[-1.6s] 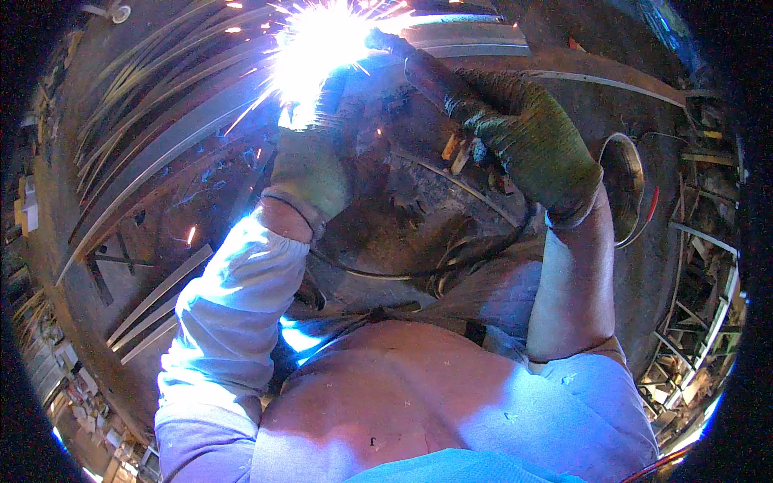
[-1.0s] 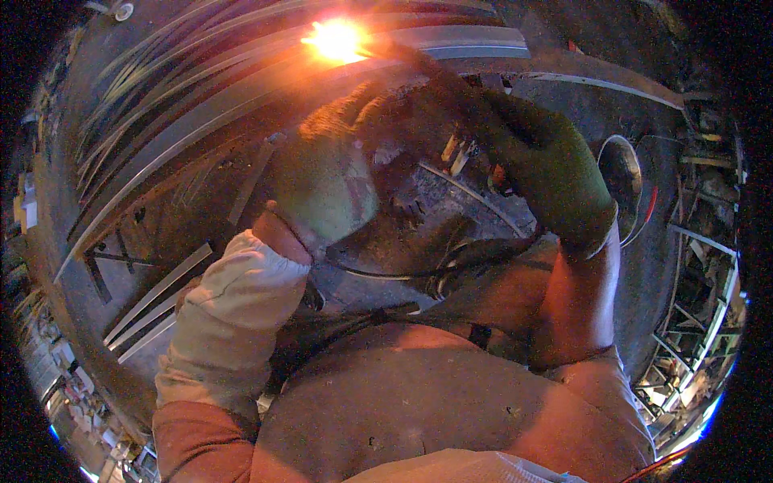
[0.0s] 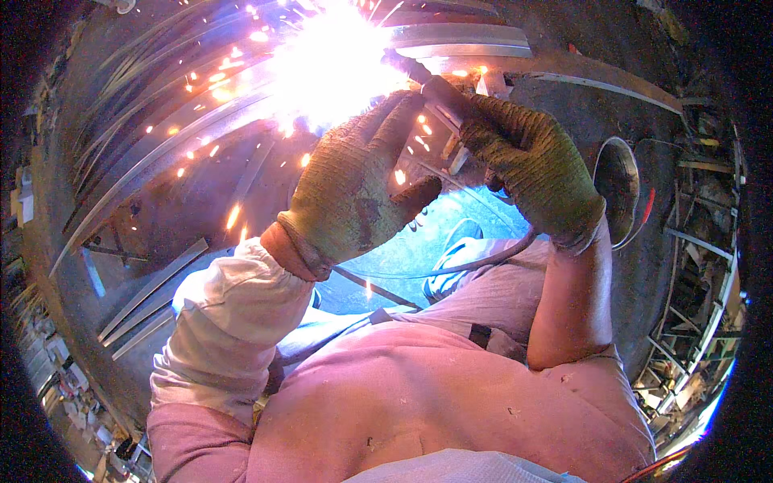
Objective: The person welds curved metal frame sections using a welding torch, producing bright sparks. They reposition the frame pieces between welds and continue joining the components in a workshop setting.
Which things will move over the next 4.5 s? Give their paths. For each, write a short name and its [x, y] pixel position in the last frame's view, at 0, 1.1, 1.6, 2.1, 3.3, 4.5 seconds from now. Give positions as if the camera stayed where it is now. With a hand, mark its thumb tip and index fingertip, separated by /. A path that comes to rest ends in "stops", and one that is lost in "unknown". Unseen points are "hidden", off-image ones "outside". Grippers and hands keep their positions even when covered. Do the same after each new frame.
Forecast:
welding torch with red handle: [447, 99] [443, 103] [445, 103] [453, 111] [385, 145] [390, 142]
left hand: [429, 183]/[423, 91] [431, 193]/[423, 101] [435, 189]/[424, 97] [440, 189]/[436, 119] [381, 204]/[378, 142] [384, 202]/[381, 144]
right hand: [462, 133]/[445, 106] [462, 132]/[438, 99] [462, 131]/[446, 108] [480, 145]/[457, 124] [380, 153]/[384, 178] [388, 159]/[390, 175]

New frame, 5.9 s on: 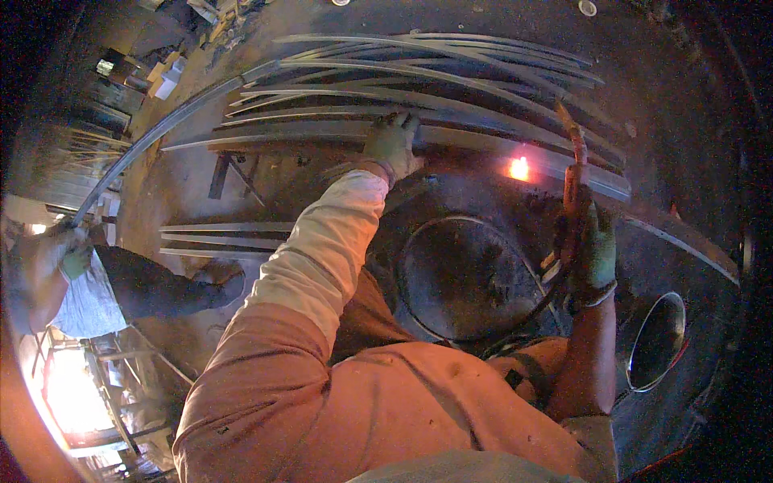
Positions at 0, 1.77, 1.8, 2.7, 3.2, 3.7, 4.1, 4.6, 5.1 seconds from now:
welding torch with red handle: [575, 193] [596, 198] [597, 200] [520, 207] [517, 204] stops
long square steel tube: [384, 133] [438, 157] stops
long square steel tube: [169, 121] [295, 141] [297, 139] [313, 133] stops
left hand: [422, 162]/[413, 116] [274, 146]/[308, 128] [275, 144]/[308, 126] [324, 154]/[331, 135] [324, 154]/[332, 132] [310, 134]/[320, 129] [310, 133]/[317, 128] [317, 145]/[322, 128] [318, 155]/[319, 131]
right hand: [569, 211]/[578, 193] [610, 205]/[584, 199] [607, 208]/[584, 200] [520, 225]/[517, 216] [517, 222]/[515, 213] [512, 228]/[511, 216] [514, 220]/[511, 212] stops

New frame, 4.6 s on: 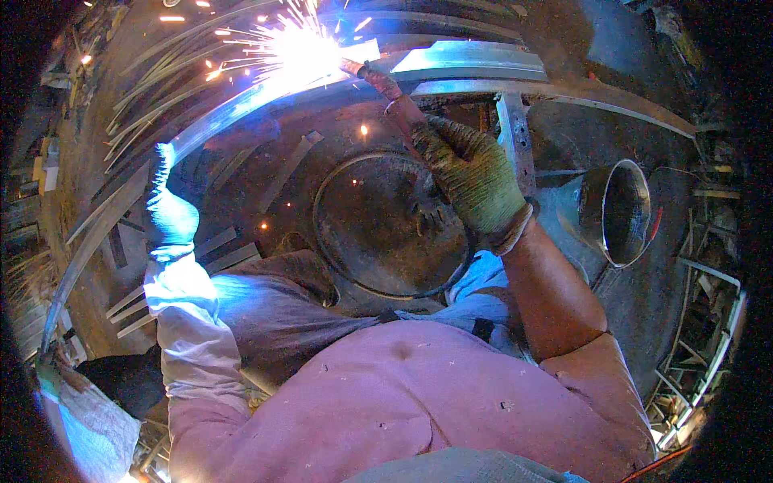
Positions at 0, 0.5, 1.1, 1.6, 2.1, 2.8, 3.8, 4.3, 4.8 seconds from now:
left hand: [168, 160]/[169, 139] [175, 171]/[168, 144] [163, 161]/[169, 145] [164, 156]/[174, 143] [164, 161]/[180, 142] [154, 169]/[171, 145] [160, 161]/[174, 137] [155, 152]/[174, 135] [148, 166]/[163, 138]
right hand: [411, 139]/[404, 129] [412, 139]/[401, 133] [415, 148]/[410, 129] [416, 146]/[410, 129] [416, 149]/[409, 134] [418, 151]/[409, 140] [420, 147]/[412, 141] [417, 149]/[412, 144] [421, 154]/[416, 140]

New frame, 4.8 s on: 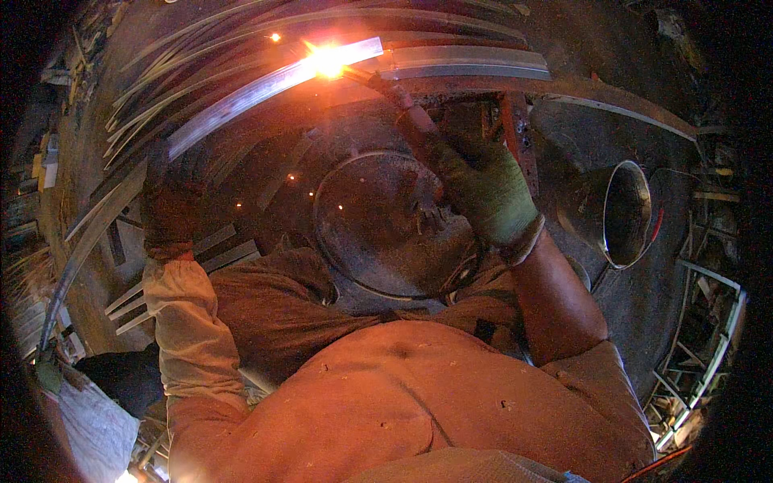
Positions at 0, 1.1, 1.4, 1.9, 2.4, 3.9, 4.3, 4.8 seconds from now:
welding torch with red handle: [419, 128] [507, 87] [515, 85] [516, 86] [491, 102] [494, 78] [497, 80] [518, 81]
long square steel tube: [287, 101] [287, 101] [287, 101] [287, 101] [287, 101] [273, 87] [272, 92] [276, 105]
long square steel tube: [178, 142] [178, 145] [181, 138] [118, 123] hidden hidden hidden hidden
left hand: [147, 164]/[162, 135] [184, 176]/[182, 149] [193, 170]/[188, 143] [211, 161]/[198, 137] [373, 151]/[364, 111] [263, 108]/[252, 84] [262, 114]/[255, 92] [274, 120]/[260, 82]
right hand: [424, 154]/[419, 139] [517, 90]/[498, 84] [521, 93]/[507, 80] [514, 107]/[505, 80] [499, 122]/[489, 108] [501, 92]/[498, 88] [500, 99]/[495, 93] [513, 134]/[507, 73]

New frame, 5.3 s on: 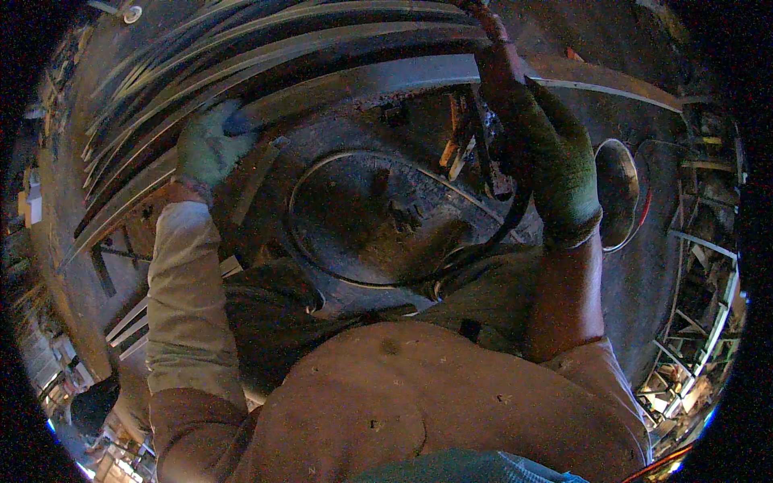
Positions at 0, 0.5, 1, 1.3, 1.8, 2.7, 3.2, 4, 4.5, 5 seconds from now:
welding torch with red handle: [502, 80] [498, 76] [487, 86] [451, 91] [422, 113] [396, 126] stops
long square steel tube: [256, 114] [260, 111] [259, 98] [255, 102] [209, 129] stops
left hand: [251, 127]/[237, 101] [250, 129]/[238, 95] [241, 119]/[234, 87] [232, 129]/[227, 93] [333, 175]/[320, 99] [394, 221]/[372, 119] [392, 216]/[370, 114] [391, 214]/[371, 114] [390, 221]/[376, 114] [389, 222]/[375, 117]
right hand: [508, 107]/[502, 85] [497, 112]/[491, 82] [496, 103]/[479, 90] [454, 124]/[449, 100] [426, 129]/[425, 128] [400, 149]/[397, 131] [400, 149]/[395, 130] [403, 154]/[392, 134] [404, 153]/[401, 128] [405, 152]/[399, 132]

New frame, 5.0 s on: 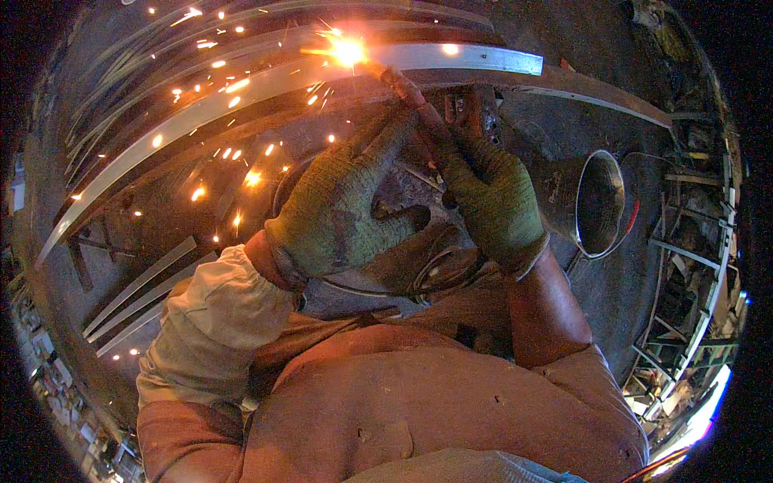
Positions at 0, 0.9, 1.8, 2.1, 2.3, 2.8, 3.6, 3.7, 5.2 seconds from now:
left hand: [418, 221]/[417, 111] [415, 221]/[422, 114] [412, 222]/[413, 117] [411, 222]/[411, 115] [408, 230]/[413, 119] [408, 228]/[408, 120] [412, 226]/[418, 129] stops
right hand: [438, 150]/[429, 129] [443, 159]/[432, 145] [436, 155]/[422, 136] [437, 157]/[423, 136] [435, 162]/[424, 140] [431, 158]/[419, 133] [437, 166]/[428, 153] stops

